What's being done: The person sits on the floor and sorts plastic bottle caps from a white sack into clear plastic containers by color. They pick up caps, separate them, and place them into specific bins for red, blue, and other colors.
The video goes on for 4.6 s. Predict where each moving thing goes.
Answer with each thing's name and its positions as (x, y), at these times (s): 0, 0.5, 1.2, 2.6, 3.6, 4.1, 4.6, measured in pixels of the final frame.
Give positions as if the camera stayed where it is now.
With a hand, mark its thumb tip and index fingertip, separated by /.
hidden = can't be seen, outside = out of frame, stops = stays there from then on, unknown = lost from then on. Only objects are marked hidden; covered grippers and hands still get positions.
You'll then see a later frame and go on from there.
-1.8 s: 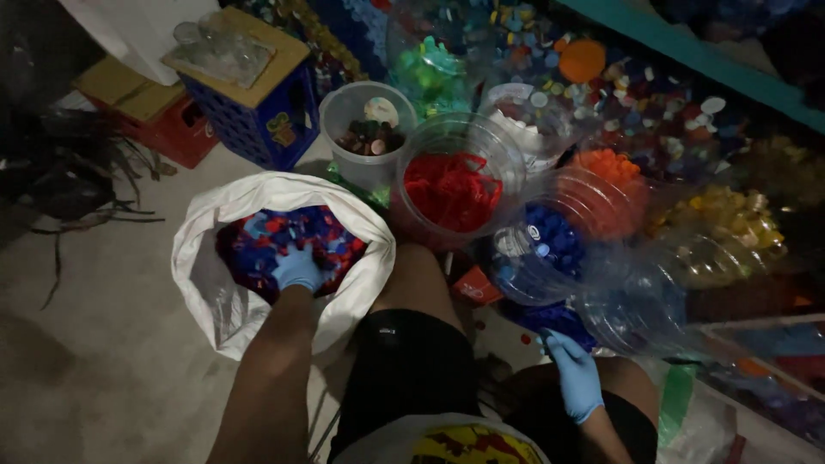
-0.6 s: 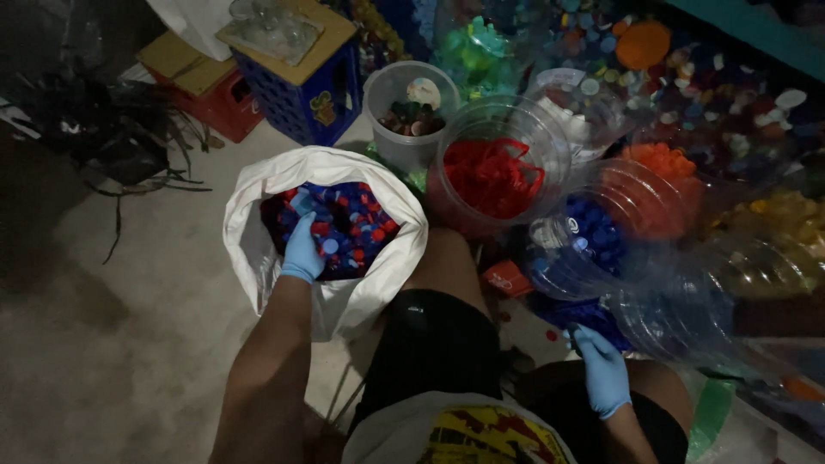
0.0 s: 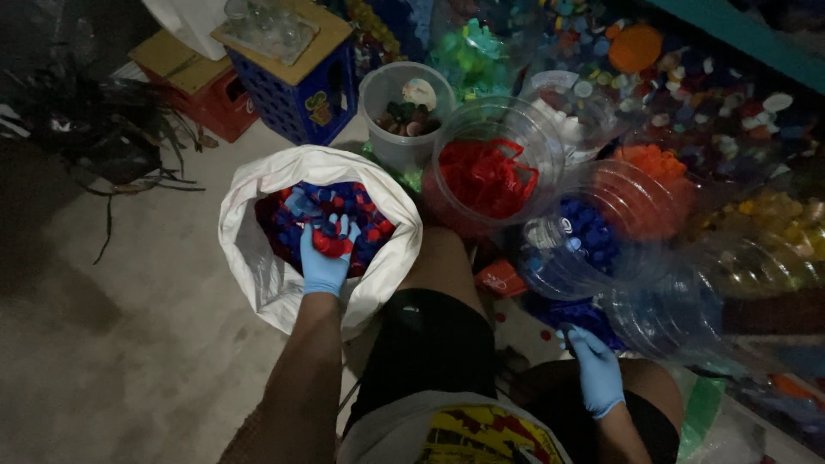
handful of red and blue bottle caps: (333, 241) (340, 243) (532, 317) (533, 313) (547, 324) stops
small dark tool: (565, 339) (566, 339) (564, 340) (618, 317) (601, 337) (594, 345) hidden
left hand: (308, 225)/(327, 215) (315, 219)/(334, 221) (530, 282)/(542, 291) (548, 286)/(543, 289) (592, 297)/(566, 300) (578, 288)/(566, 293) (571, 297)/(570, 305)
right hand: (576, 338)/(566, 329) (576, 338)/(567, 330) (554, 345)/(557, 325) (598, 302)/(622, 286) (655, 229)/(668, 212) (585, 330)/(586, 315) (556, 317)/(566, 302)

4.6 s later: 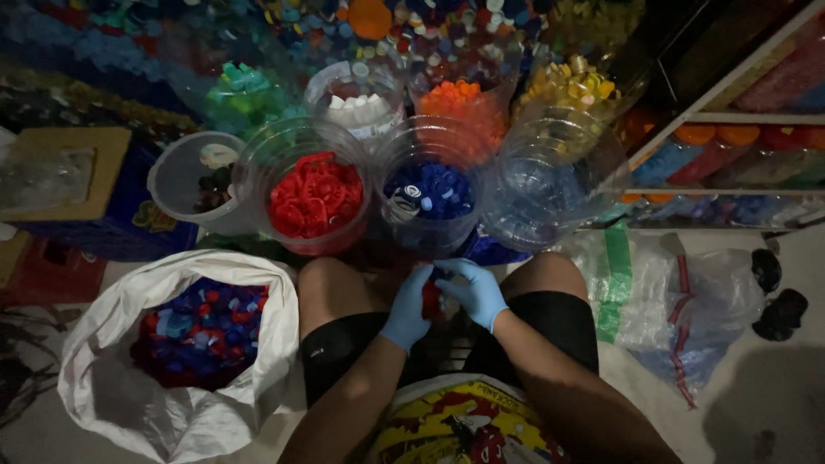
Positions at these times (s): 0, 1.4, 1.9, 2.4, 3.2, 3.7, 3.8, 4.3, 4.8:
small dark tool: hidden hidden hidden (457, 278) (464, 270) (388, 219) (388, 220) (386, 223) (385, 226)
blue bottle cap: (440, 273) (438, 170) hidden hidden hidden hidden hidden hidden hidden
red bottle cap: hidden hidden hidden hidden (446, 258) (368, 208) (342, 199) hidden hidden
right hand: (433, 285)/(435, 266) (431, 177)/(435, 156) (445, 180)/(444, 162) (442, 282)/(440, 263) (442, 270)/(446, 255) (367, 220)/(368, 196) (337, 210)/(340, 184) (292, 186)/(296, 163) (365, 227)/(371, 213)

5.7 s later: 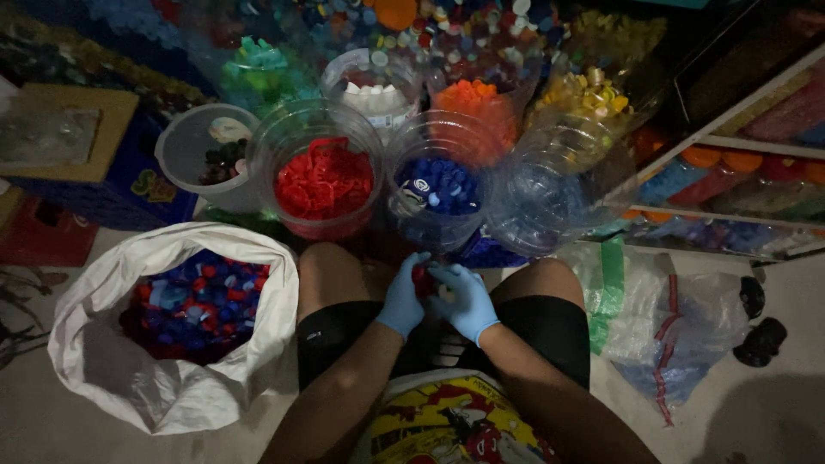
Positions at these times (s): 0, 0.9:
right hand: (430, 298)/(432, 277) (437, 290)/(439, 261)

